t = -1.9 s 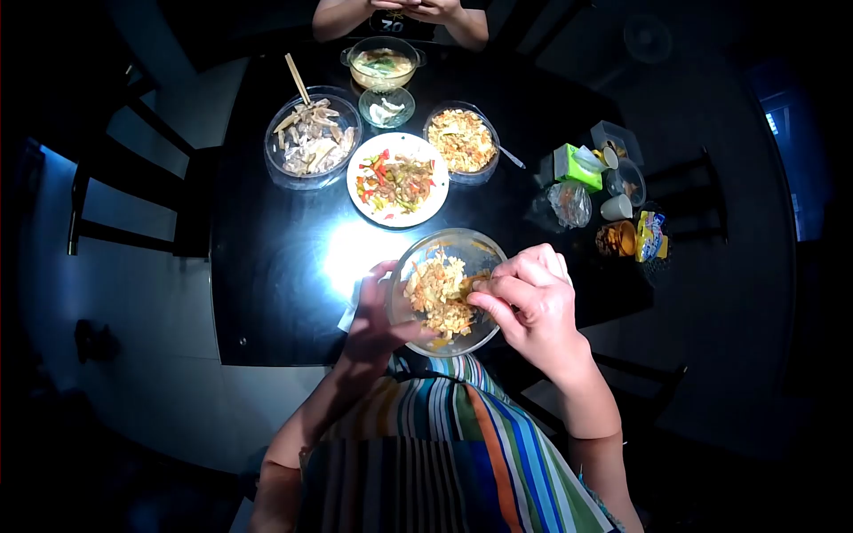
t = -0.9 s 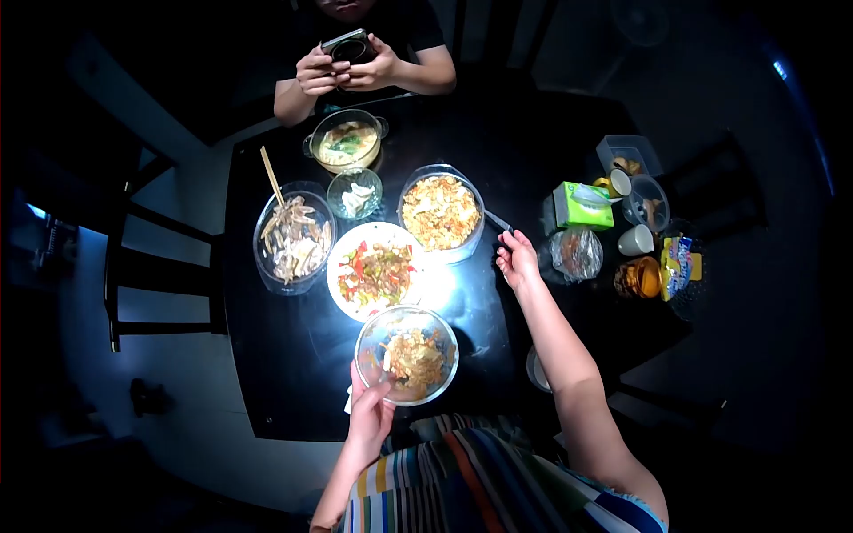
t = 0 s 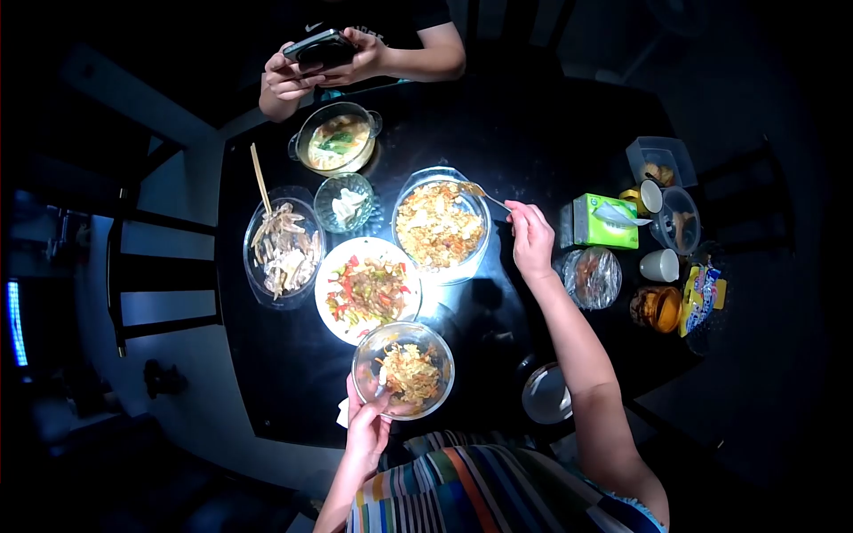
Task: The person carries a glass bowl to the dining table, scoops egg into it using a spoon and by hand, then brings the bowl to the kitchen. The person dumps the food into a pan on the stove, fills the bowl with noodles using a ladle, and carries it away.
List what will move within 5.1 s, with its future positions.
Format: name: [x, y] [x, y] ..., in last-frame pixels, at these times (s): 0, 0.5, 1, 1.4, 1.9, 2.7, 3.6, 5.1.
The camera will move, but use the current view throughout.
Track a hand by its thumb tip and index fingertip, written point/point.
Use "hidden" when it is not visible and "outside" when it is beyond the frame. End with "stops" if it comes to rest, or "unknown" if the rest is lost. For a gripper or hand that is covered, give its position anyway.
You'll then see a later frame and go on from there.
small clear glass bowl: [403, 370] [399, 365] [392, 353] [397, 338] [400, 345] [426, 286] [378, 342] [330, 392]
metal spoon: [492, 200] [487, 208] [493, 215] [488, 218] [489, 238] [467, 283] [452, 244] [469, 257]
left hand: [381, 402]/[366, 363] [377, 398]/[360, 357] [372, 386]/[357, 346] [379, 372]/[360, 334] [380, 379]/[363, 342] [411, 313]/[390, 290] [366, 374]/[346, 338] [327, 429]/[299, 391]
right hand: [515, 212]/[508, 206] [509, 212]/[504, 209] [532, 208]/[517, 211] [520, 214]/[508, 216] [520, 233]/[508, 236] [515, 291]/[501, 288] [478, 248]/[474, 246] [491, 264]/[491, 258]

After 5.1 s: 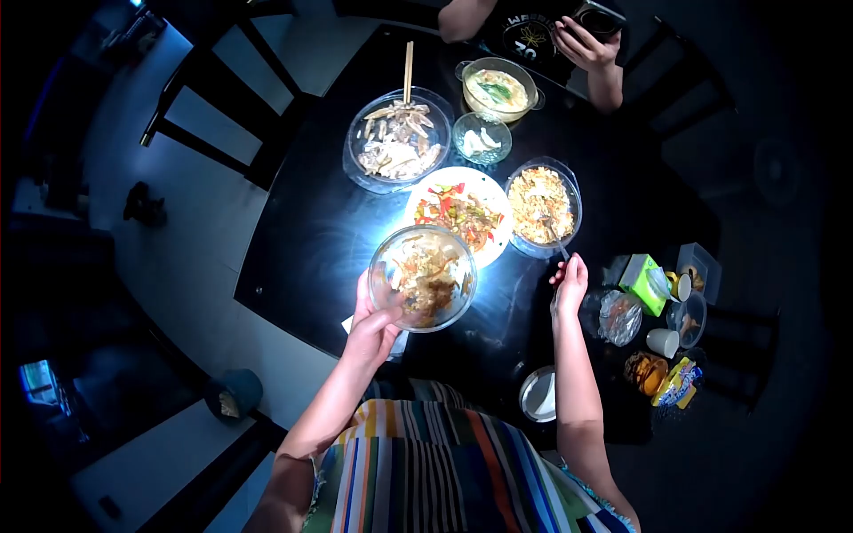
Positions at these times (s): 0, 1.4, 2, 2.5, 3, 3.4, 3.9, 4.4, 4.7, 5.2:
small clear glass bowl: [422, 277] outside [226, 524] outside outside outside outside outside outside outside
left hand: [397, 312]/[379, 262] [297, 527]/[331, 532] [227, 524]/[242, 531] outside outside outside outside outside outside outside
right hand: [575, 256]/[572, 253] outside outside outside outside outside outside outside outside outside

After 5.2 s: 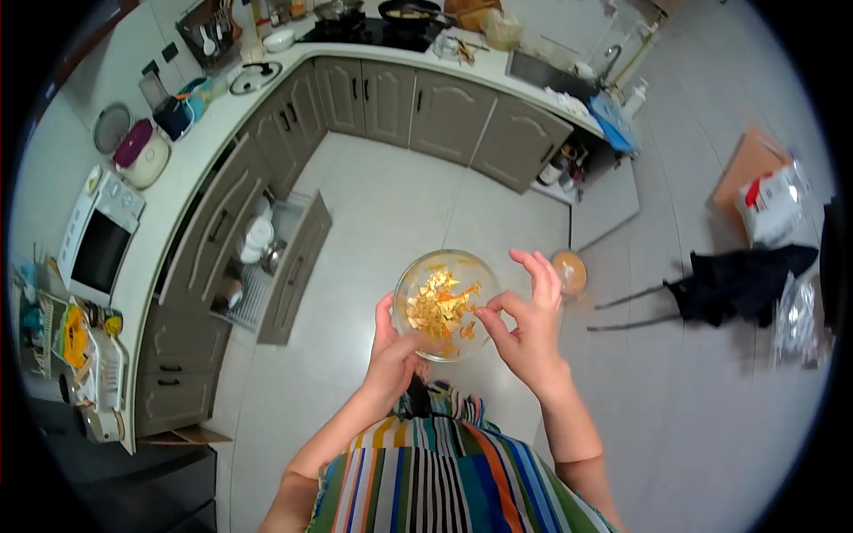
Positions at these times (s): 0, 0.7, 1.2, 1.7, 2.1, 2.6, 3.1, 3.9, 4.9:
small clear glass bowl: [445, 305] [390, 86] [382, 25] [357, 8] outside outside outside stops
long steel ladle: hidden [436, 7] [436, 7] [423, 3] outside outside outside outside outside
left hand: [423, 338]/[402, 292] [374, 89]/[371, 90] [374, 22]/[370, 28] [348, 5]/[346, 10] outside outside outside stops
right hand: [485, 314]/[485, 302] [461, 70]/[459, 56] [470, 9]/[468, 5] [438, 13]/[437, 6] [427, 2]/[432, 3] outside outside outside outside

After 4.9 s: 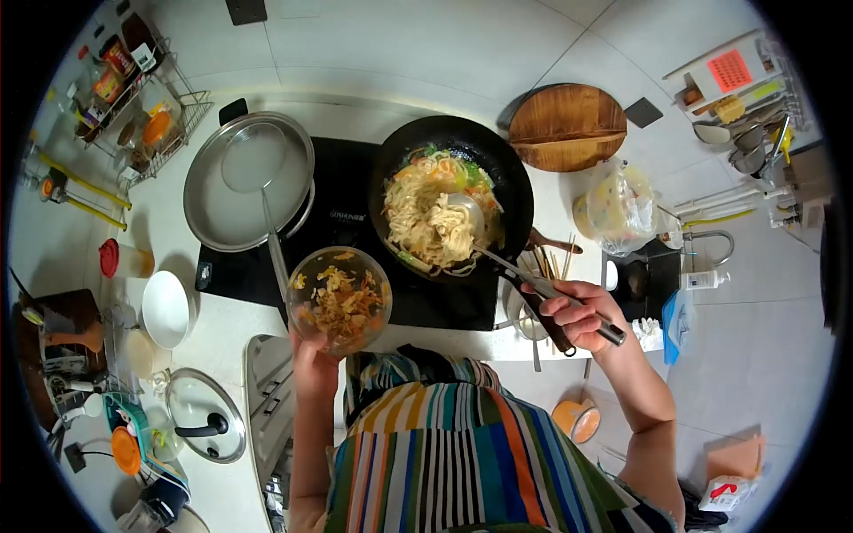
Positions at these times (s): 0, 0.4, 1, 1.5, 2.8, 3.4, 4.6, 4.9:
small clear glass bowl: [340, 300] [355, 249] [402, 167] [463, 154] [323, 232] [316, 256] [385, 196] [412, 157]
long steel ladle: [514, 270] [566, 235] [643, 148] [583, 153] [510, 252] [459, 273] [608, 179] [659, 136]
left hand: [318, 336]/[309, 299] [334, 278]/[321, 251] [391, 178]/[365, 166] [443, 169]/[426, 154] [294, 263]/[294, 233] [289, 292]/[286, 261] [370, 212]/[349, 197] [399, 165]/[375, 155]
right hand: [562, 282]/[533, 286] [624, 257]/[581, 261] [694, 210]/[643, 209] [610, 234]/[586, 219] [554, 308]/[549, 275] [502, 282]/[485, 286] [675, 219]/[631, 216] [716, 205]/[666, 199]

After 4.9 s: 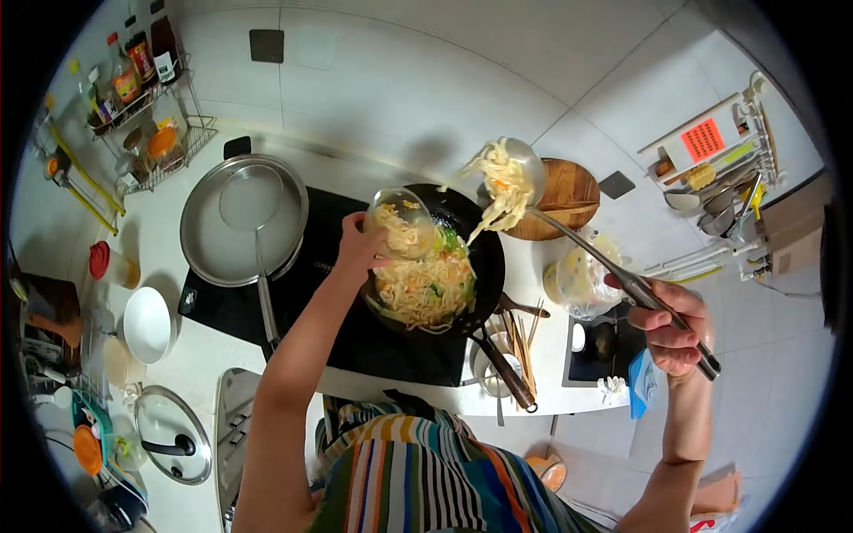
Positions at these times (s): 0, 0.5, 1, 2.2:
small clear glass bowl: [399, 224] [443, 229] [418, 263] outside
long steel ladle: [590, 251] [523, 273] [513, 280] hidden
left hand: [387, 231]/[365, 217] [428, 244]/[408, 227] [399, 280]/[394, 255] outside
right hand: [660, 281]/[615, 278] [539, 320]/[533, 297] [520, 336]/[524, 307] outside

